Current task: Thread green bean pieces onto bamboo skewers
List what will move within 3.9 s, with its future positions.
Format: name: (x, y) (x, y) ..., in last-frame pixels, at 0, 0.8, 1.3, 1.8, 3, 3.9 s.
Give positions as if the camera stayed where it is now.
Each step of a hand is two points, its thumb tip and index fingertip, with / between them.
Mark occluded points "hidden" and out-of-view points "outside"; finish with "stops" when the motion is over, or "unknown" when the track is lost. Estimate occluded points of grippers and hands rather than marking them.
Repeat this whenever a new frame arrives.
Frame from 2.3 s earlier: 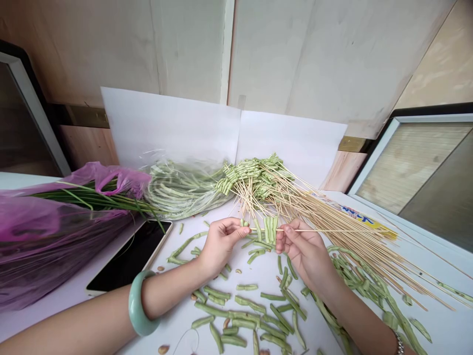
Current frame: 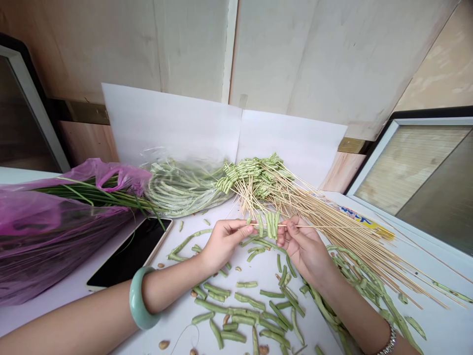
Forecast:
bamboo skewer with green bean pieces: (297, 226) (295, 231) (299, 245) (296, 241) (292, 239) hidden
short green bean piece: (250, 223) (246, 223) (245, 222) (245, 221) (240, 224) hidden
left hand: (257, 227)/(260, 231) (256, 222)/(258, 233) (254, 223)/(255, 234) (259, 227)/(257, 234) (258, 226)/(256, 234) (230, 206)/(235, 211)
right hand: (285, 221)/(289, 229) (283, 225)/(283, 232) (282, 237)/(280, 243) (276, 232)/(275, 240) (273, 232)/(270, 235) (337, 196)/(326, 200)

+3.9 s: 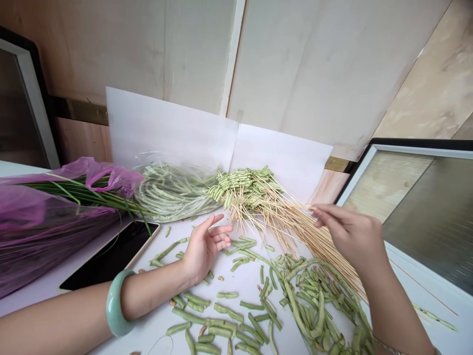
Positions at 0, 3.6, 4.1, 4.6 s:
left hand: (218, 213)/(222, 218) (236, 235)/(238, 236) (233, 235)/(235, 234) (231, 252)/(240, 246)
right hand: (316, 209)/(307, 212) (370, 245)/(373, 245) unknown

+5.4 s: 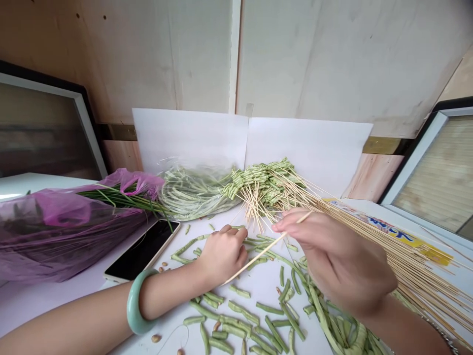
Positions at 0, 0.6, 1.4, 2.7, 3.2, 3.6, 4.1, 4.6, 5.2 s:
bamboo skewer: (268, 248) (293, 201) (337, 181) (291, 214) (287, 218) (306, 201) (290, 207) (282, 208) (286, 203)
green bean piece: hidden hidden hidden (258, 264) (258, 264) (262, 250) (261, 255) (260, 254) (265, 252)
left hand: (240, 248)/(243, 245) (235, 246)/(243, 248) (241, 258)/(254, 258) (250, 264)/(251, 270) (251, 264)/(251, 272) (243, 260)/(251, 252) (246, 262)/(253, 259) stops
right hand: (294, 229)/(278, 237) (295, 197)/(289, 203) (281, 222)/(276, 222) (262, 254)/(267, 261) (261, 258)/(267, 264) (271, 242)/(273, 245) (266, 248)/(269, 253) (264, 249)/(267, 254) (267, 241)/(271, 246)

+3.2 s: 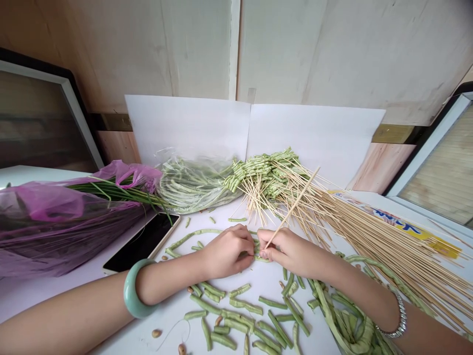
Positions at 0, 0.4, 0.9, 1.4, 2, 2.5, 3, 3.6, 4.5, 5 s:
bamboo skewer: (291, 211) (312, 193) (295, 199) (286, 200) (290, 195) (284, 197) (288, 200) (306, 186) (309, 183) (293, 199)
green bean piece: (260, 257) (265, 243) (263, 248) (262, 247) (267, 245) (266, 246) (266, 246) (270, 235) (272, 241) (262, 257)
green bean piece: hidden (264, 252) (262, 253) (261, 252) (266, 249) (265, 250) (265, 250) (269, 240) (271, 245) (262, 260)
left hand: (253, 257)/(253, 266) (245, 254)/(253, 245) (248, 255)/(255, 252) (248, 256)/(255, 253) (249, 257)/(255, 253) (248, 257)/(255, 253) (248, 257)/(255, 254) (250, 256)/(263, 240) (252, 263)/(247, 262) (254, 270)/(253, 255)
right hand: (263, 252)/(269, 258) (274, 235)/(277, 239) (269, 242)/(271, 246) (266, 242)/(269, 247) (269, 234)/(273, 240) (270, 237)/(274, 243) (270, 241)/(273, 245) (277, 224)/(280, 228) (277, 230)/(282, 233) (265, 248)/(271, 251)

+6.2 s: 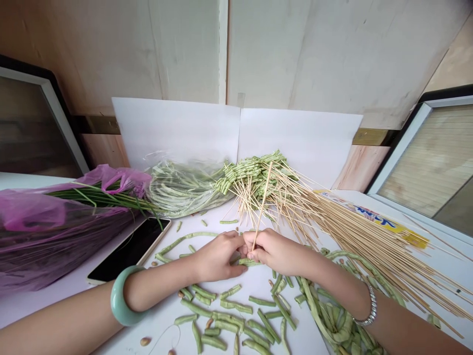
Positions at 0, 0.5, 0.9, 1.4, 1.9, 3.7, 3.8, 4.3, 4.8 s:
bamboo skewer: (262, 209) (281, 204) (319, 227) (307, 253) (298, 220) (244, 261) (247, 257) (251, 251) (252, 247)
green bean piece: (249, 260) (255, 252) (238, 222) (232, 226) (234, 223) hidden hidden hidden hidden
green bean piece: (248, 262) (252, 254) (234, 222) (229, 226) (230, 224) hidden hidden hidden hidden
green bean piece: (248, 264) (250, 256) (231, 221) (226, 228) (227, 224) hidden hidden hidden hidden
left hand: (243, 269)/(246, 258) (241, 256)/(244, 248) (234, 215)/(231, 224) (234, 220)/(231, 226) (234, 221)/(229, 222) unknown
right hand: (254, 256)/(254, 259) (256, 233)/(263, 238) (262, 223)/(265, 230) (256, 235)/(253, 243) (260, 219)/(264, 227) (237, 263)/(233, 256) (238, 259)/(235, 252) (242, 249)/(240, 245) (244, 246)/(243, 240)

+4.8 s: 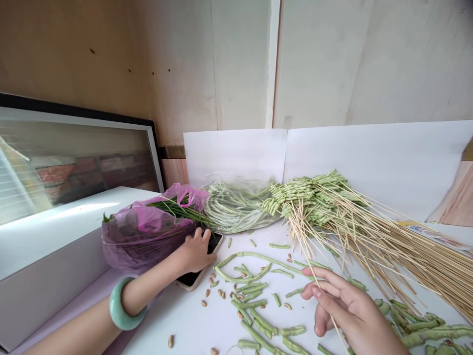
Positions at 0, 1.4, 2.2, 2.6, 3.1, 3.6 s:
bamboo skewer: (318, 283) (334, 263) (331, 263) (333, 263) stops
left hand: (214, 254)/(210, 244) (179, 256)/(199, 243) (176, 263)/(194, 255) (180, 270)/(191, 256) (177, 256)/(191, 258) unknown
right hand: (310, 279)/(302, 271) (325, 270)/(337, 288) (320, 264)/(328, 292) (326, 268)/(332, 296) stops

